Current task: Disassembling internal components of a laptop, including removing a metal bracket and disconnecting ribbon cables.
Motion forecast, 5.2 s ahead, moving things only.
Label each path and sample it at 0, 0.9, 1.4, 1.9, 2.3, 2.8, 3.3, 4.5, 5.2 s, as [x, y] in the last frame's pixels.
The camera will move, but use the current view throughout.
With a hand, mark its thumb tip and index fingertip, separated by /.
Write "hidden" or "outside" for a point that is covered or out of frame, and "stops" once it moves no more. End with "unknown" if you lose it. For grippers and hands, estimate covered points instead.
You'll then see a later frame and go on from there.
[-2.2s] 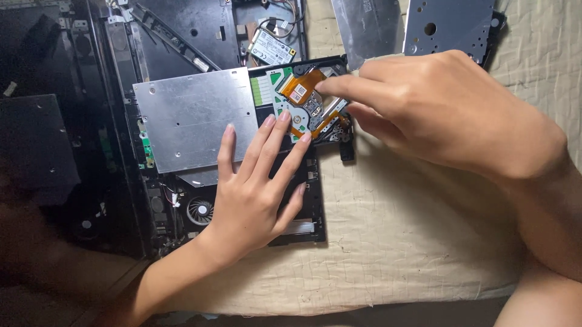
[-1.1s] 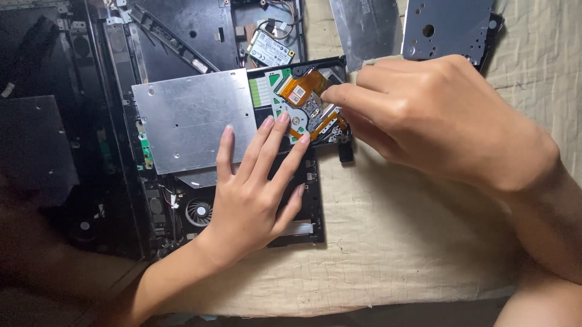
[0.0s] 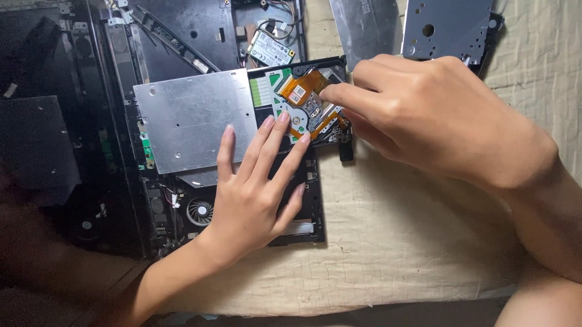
right hand: [346, 108]/[341, 97] [345, 108]/[342, 100] [345, 108]/[341, 95] [349, 96]/[348, 87] [342, 102]/[342, 92] [334, 101]/[353, 104] [340, 97]/[330, 92] [334, 102]/[323, 82] [355, 106]/[313, 82]

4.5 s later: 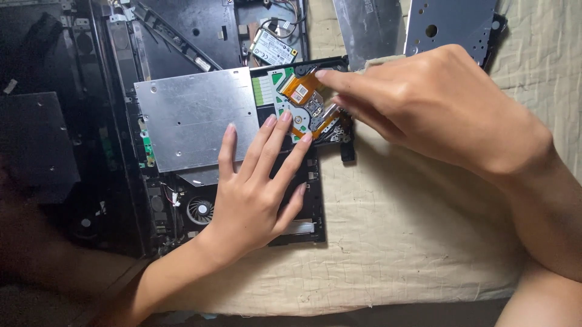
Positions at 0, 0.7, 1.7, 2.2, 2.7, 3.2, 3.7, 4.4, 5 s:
right hand: [336, 101]/[325, 81] [357, 105]/[316, 80] [352, 105]/[320, 82] [351, 105]/[318, 84] [349, 106]/[327, 86] [354, 106]/[353, 102] [352, 98]/[349, 94] [354, 102]/[353, 101] [356, 121]/[364, 130]

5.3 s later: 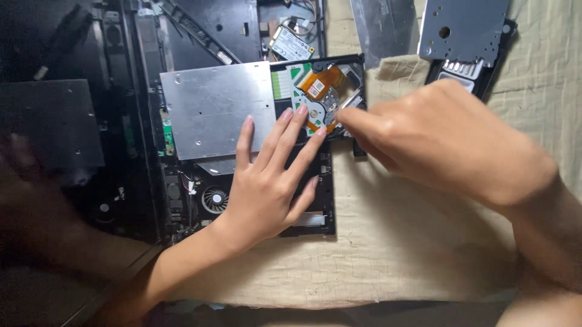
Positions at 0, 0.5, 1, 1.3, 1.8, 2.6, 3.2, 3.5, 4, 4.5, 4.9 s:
right hand: [366, 124]/[378, 130] [362, 139]/[364, 138] [371, 137]/[349, 119] [376, 127]/[356, 124] [372, 128]/[361, 123] [375, 129]/[362, 125] [381, 132]/[347, 119] [377, 130]/[338, 115] [375, 127]/[347, 120] [374, 129]/[369, 132] [381, 132]/[348, 119]

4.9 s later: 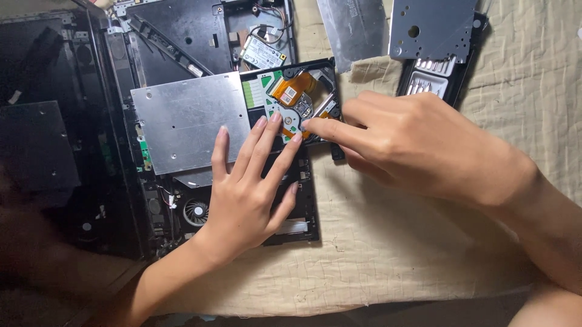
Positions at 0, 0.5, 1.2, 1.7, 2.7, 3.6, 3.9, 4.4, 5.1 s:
right hand: [353, 135]/[318, 124] [350, 139]/[318, 125] [341, 133]/[324, 128] [333, 138]/[326, 130] [332, 140]/[317, 121] [349, 137]/[317, 127] [336, 134]/[334, 132] [335, 138]/[328, 129] [356, 139]/[316, 126]

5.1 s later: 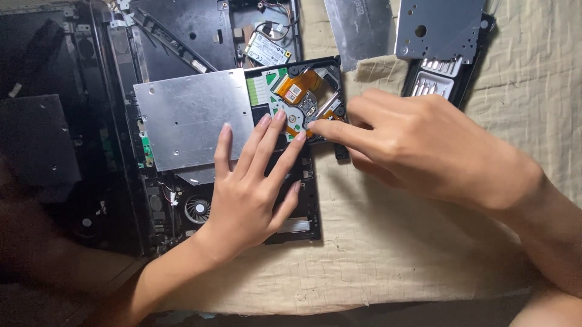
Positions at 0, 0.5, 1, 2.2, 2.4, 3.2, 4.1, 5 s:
right hand: [360, 138]/[320, 124] [363, 146]/[320, 128] [356, 139]/[321, 124] [352, 138]/[323, 122] [347, 141]/[338, 137] [360, 138]/[320, 126] [360, 142]/[320, 126] [353, 135]/[338, 134]

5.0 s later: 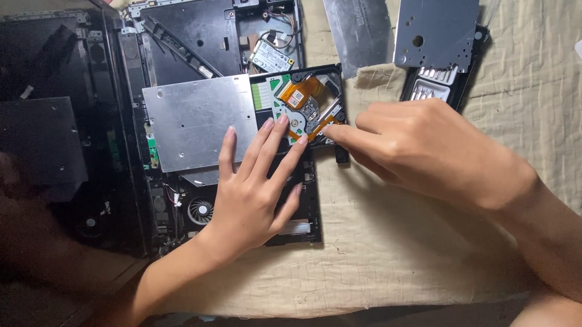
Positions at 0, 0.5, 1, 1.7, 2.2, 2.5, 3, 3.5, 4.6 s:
right hand: [353, 138]/[338, 137] [347, 139]/[334, 130] [349, 137]/[330, 129] [362, 141]/[320, 126] [350, 136]/[328, 132] [341, 139]/[353, 142] [350, 138]/[332, 131] [355, 143]/[325, 129] [353, 132]/[328, 129]

